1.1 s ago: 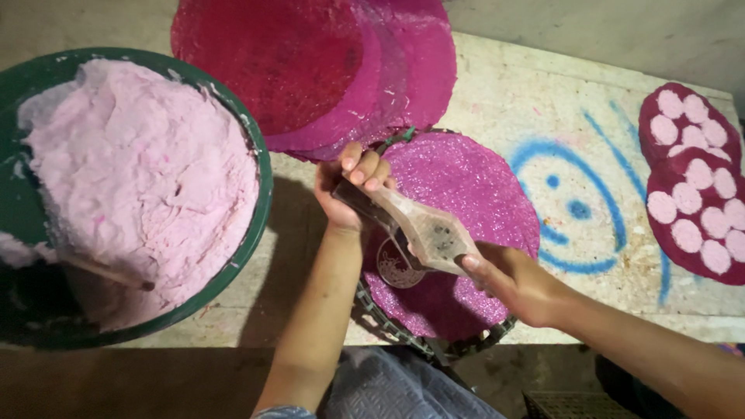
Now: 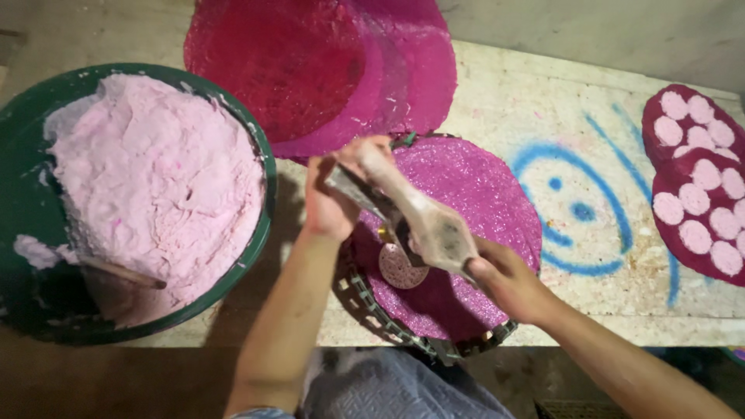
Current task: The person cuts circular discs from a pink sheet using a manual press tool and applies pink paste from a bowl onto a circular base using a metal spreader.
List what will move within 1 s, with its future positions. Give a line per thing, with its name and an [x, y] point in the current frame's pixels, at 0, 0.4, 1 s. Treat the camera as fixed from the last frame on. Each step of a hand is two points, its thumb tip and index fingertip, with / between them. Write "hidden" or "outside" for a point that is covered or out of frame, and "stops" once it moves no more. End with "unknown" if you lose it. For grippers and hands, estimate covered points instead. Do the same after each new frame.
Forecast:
metal hand press with brass cylinder: [421, 227] [520, 221] [512, 219]
metal ring mold: [403, 264] [405, 262] [399, 205]
left hand: [343, 160]/[371, 171] [404, 295]/[407, 220] [415, 216]/[403, 149]
right hand: [474, 262]/[456, 256] [576, 281]/[510, 266] [558, 256]/[507, 268]

